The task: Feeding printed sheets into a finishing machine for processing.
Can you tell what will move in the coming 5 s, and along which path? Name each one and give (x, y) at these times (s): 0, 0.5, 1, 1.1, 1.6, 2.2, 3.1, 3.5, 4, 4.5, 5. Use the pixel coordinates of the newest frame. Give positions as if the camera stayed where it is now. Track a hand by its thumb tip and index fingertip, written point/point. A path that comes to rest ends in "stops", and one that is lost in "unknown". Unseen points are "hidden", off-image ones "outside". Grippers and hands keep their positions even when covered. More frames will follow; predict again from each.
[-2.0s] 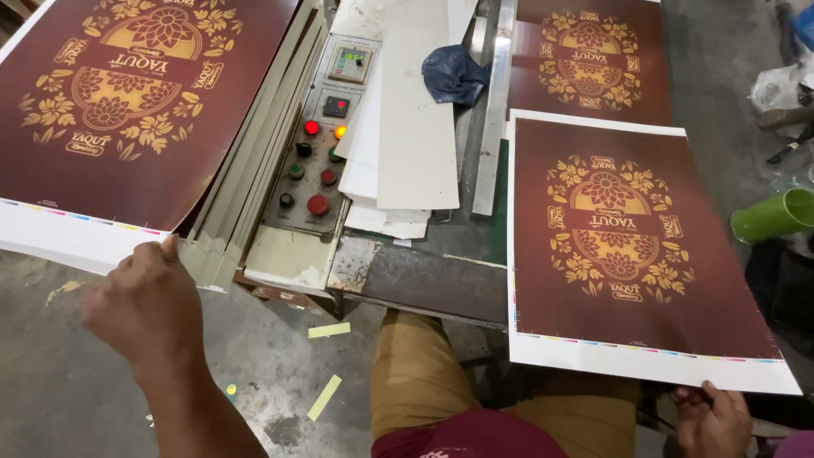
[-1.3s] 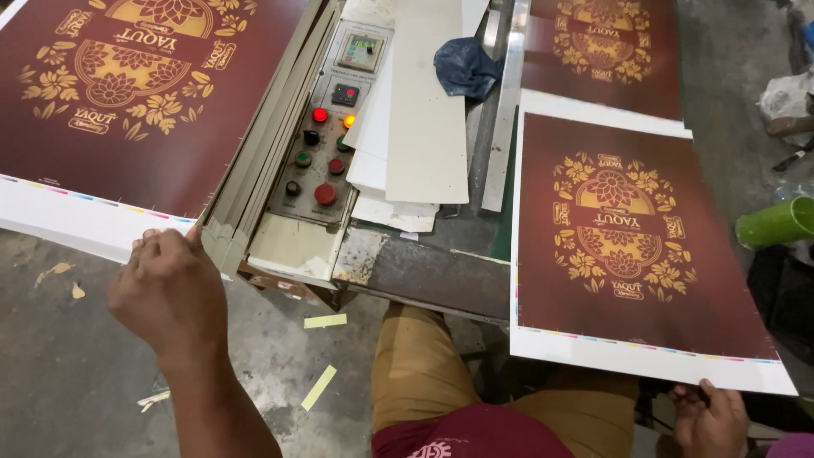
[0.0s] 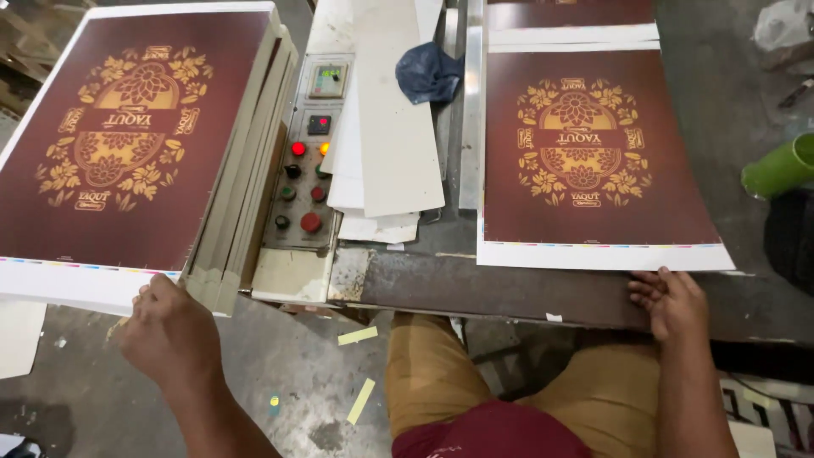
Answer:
maroon and gold printed sheet: (579, 140) (492, 134) (492, 134) (492, 134) (492, 134) (492, 134) (492, 134) (492, 134) hidden hidden hidden
maroon and gold printed sheet: (125, 125) (131, 163) (317, 190) (347, 191) (446, 189) (528, 181) (584, 205) (574, 203) (590, 165) (606, 148) (591, 131)
maroon and gold printed sheet: hidden (102, 132) (102, 132) (102, 132) (102, 132) (102, 132) (102, 132) (102, 132) (132, 120) (122, 118) (115, 135)
left hand: (172, 290)/(173, 302) (236, 287)/(233, 299) (492, 278)/(478, 281) (511, 296)/(493, 293) (291, 280)/(289, 277) (197, 287)/(150, 289) (193, 291)/(173, 302) (189, 293)/(174, 309) (182, 283)/(172, 303) (180, 283)/(163, 309) (176, 287)/(166, 311)
right hand: (662, 268)/(655, 264) (621, 292)/(614, 279) (470, 328)/(468, 300) (477, 322)/(480, 300) (562, 304)/(557, 306) (645, 306)/(645, 299) (695, 337)/(692, 331) (676, 335)/(677, 327) (656, 286)/(658, 279) (650, 269)/(652, 263) (640, 231)/(634, 232)

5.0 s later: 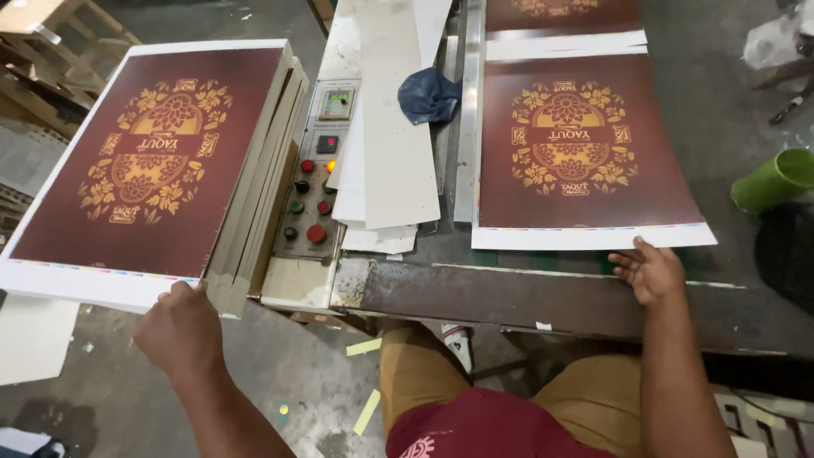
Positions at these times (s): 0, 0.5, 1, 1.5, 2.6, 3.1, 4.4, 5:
maroon and gold printed sheet: (572, 137) (548, 99) (548, 99) (548, 99) (548, 99) hidden hidden hidden
maroon and gold printed sheet: (155, 146) (204, 165) (409, 160) (495, 183) (566, 195) (570, 189) (556, 106) (556, 106)
maroon and gold printed sheet: hidden (153, 140) (153, 140) (153, 140) (153, 140) (153, 140) (174, 136) (333, 182)
left hand: (199, 284)/(189, 305) (310, 257)/(312, 262) (543, 300)/(518, 290) (340, 243)/(332, 236) (307, 235)/(276, 230) (304, 238)/(275, 231) (220, 259)/(204, 281) (489, 258)/(474, 274)
right hand: (637, 237)/(633, 239) (591, 283)/(585, 272) (512, 316)/(511, 311) (594, 303)/(594, 296) (672, 339)/(673, 328) (664, 332)/(666, 323) (624, 288)/(621, 276) (464, 319)/(462, 296)

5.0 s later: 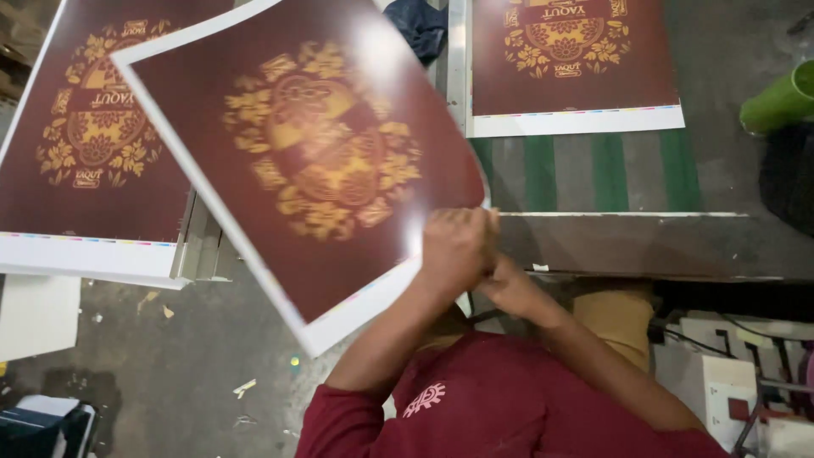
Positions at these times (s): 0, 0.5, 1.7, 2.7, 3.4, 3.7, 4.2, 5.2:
maroon and gold printed sheet: (320, 140) (437, 136) (576, 137) (566, 58) (566, 58) (566, 58) (566, 58) hidden
maroon and gold printed sheet: (89, 112) (89, 112) (114, 90) (145, 130) (489, 111) (565, 136) (591, 135) (594, 125)
maroon and gold printed sheet: hidden hidden hidden (124, 96) (124, 96) (124, 96) (124, 96) (216, 97)
left hand: (494, 214)/(478, 233) (388, 226)/(380, 216) (180, 225)/(167, 234) (204, 216)/(196, 235) (525, 251)/(515, 217) (291, 215)/(272, 197) (177, 238)/(148, 246) (297, 193)/(292, 209)
right hand: (469, 277)/(466, 253) (561, 252)/(560, 241) (677, 268)/(678, 261) (618, 222)/(612, 210) (548, 252)/(544, 248) (627, 264)/(625, 254) (675, 273)/(674, 265) (654, 268)/(655, 260)

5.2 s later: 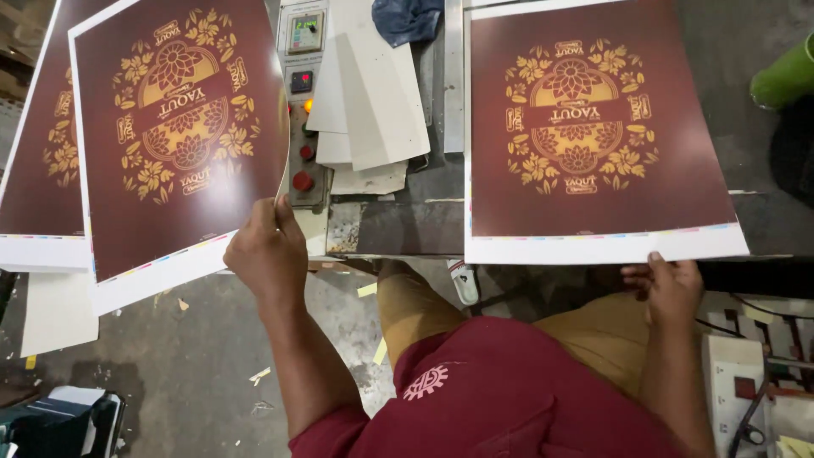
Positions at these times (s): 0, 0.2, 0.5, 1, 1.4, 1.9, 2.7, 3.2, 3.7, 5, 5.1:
maroon and gold printed sheet: (576, 114) (572, 101) (574, 64) (574, 64) (574, 64) (574, 64) (574, 64) hidden hidden hidden hidden
maroon and gold printed sheet: (184, 108) (177, 112) (213, 113) (426, 110) (486, 132) (551, 153) (570, 146) (565, 138) (554, 89) outside outside
maroon and gold printed sheet: (48, 127) (48, 127) (48, 127) (48, 127) (48, 127) (48, 127) (48, 127) (48, 127) (48, 127) (369, 153) (389, 160)
left hand: (283, 196)/(279, 212) (283, 196)/(276, 213) (315, 204)/(312, 214) (545, 228)/(532, 222) (408, 178)/(401, 172) (277, 182)/(261, 189) (275, 182)/(262, 184) (285, 197)/(272, 191) (189, 227)/(134, 222) (460, 234)/(450, 206) (388, 217)/(384, 188)
right hand: (654, 253)/(656, 245) (651, 223)/(652, 215) (644, 228)/(648, 214) (505, 259)/(510, 239) (599, 250)/(602, 237) (670, 282)/(670, 265) (678, 286)/(680, 273) (661, 277)/(662, 271) (639, 207)/(639, 201) (534, 238)/(529, 232) (558, 239)/(553, 230)

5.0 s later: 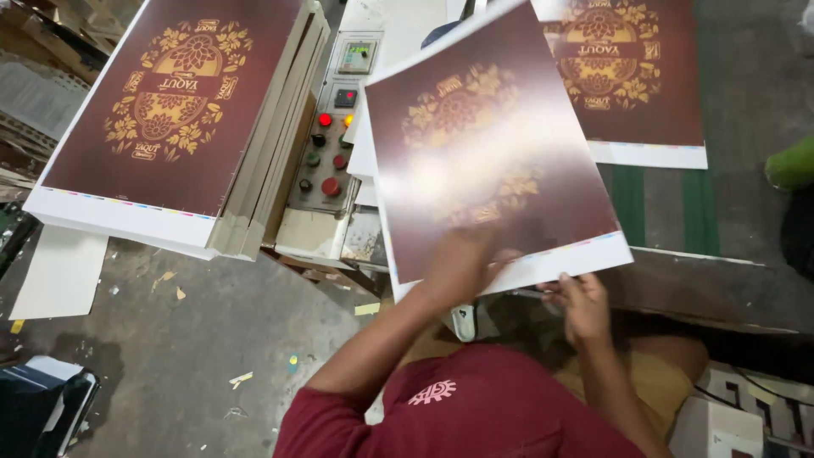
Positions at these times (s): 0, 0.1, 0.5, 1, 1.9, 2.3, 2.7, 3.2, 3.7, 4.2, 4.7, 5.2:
maroon and gold printed sheet: (471, 150) (492, 157) (594, 157) (661, 155) (759, 102) (759, 102) (759, 102) (759, 102) (759, 102) hidden hidden hidden
maroon and gold printed sheet: (175, 87) (175, 87) (175, 87) (208, 90) (295, 119) (425, 133) (494, 158) (576, 174) (629, 184) (627, 193) (624, 167) (618, 41)
maroon and gold printed sheet: hidden hidden hidden (231, 89) (231, 89) (231, 89) (231, 89) (231, 89) (208, 91) (322, 122) (318, 131) (349, 151)
left hand: (503, 256)/(497, 228) (435, 228)/(436, 201) (243, 212)/(191, 203) (202, 214)/(193, 228) (358, 209)/(352, 221) (500, 225)/(496, 228) (562, 284)/(557, 257) (249, 215)/(243, 204) (223, 233)/(202, 240) (343, 210)/(328, 233) (384, 210)/(371, 230) (462, 238)/(450, 240)
right hand: (562, 277)/(556, 271) (586, 282)/(581, 273) (676, 318)/(676, 304) (706, 353)/(703, 345) (674, 293)/(685, 280) (548, 289)/(547, 265) (548, 288)/(545, 282) (656, 313)/(653, 304) (711, 345)/(711, 338) (708, 358)/(711, 353) (683, 302)/(683, 296) (607, 293)/(606, 277)

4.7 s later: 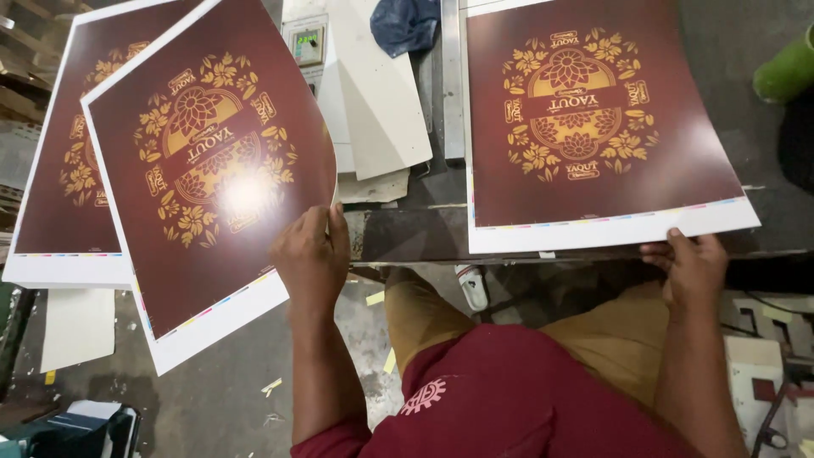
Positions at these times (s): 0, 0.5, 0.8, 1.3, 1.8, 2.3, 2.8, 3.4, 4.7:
maroon and gold printed sheet: (576, 104) outside outside outside outside outside hidden hidden hidden
maroon and gold printed sheet: (210, 146) (271, 153) (386, 119) (481, 128) (576, 133) (587, 134) (573, 131) (561, 81) outside
maroon and gold printed sheet: (66, 159) (66, 159) (66, 159) (66, 159) (66, 159) (148, 133) (204, 129) (203, 136) (549, 126)
left hand: (336, 203)/(328, 227) (424, 215)/(413, 220) (530, 228)/(516, 221) (265, 229)/(247, 201) (192, 255)/(169, 263) (253, 218)/(247, 238) (323, 210)/(321, 222) (350, 219)/(350, 215) (207, 261)/(148, 263)
right hand: (673, 228)/(673, 221) (594, 234)/(591, 218) (519, 254)/(522, 249) (594, 249)/(590, 238) (695, 266)/(691, 262) (696, 269)/(696, 263) (670, 264)/(669, 260) (645, 215)/(647, 203) (675, 252)/(674, 242)

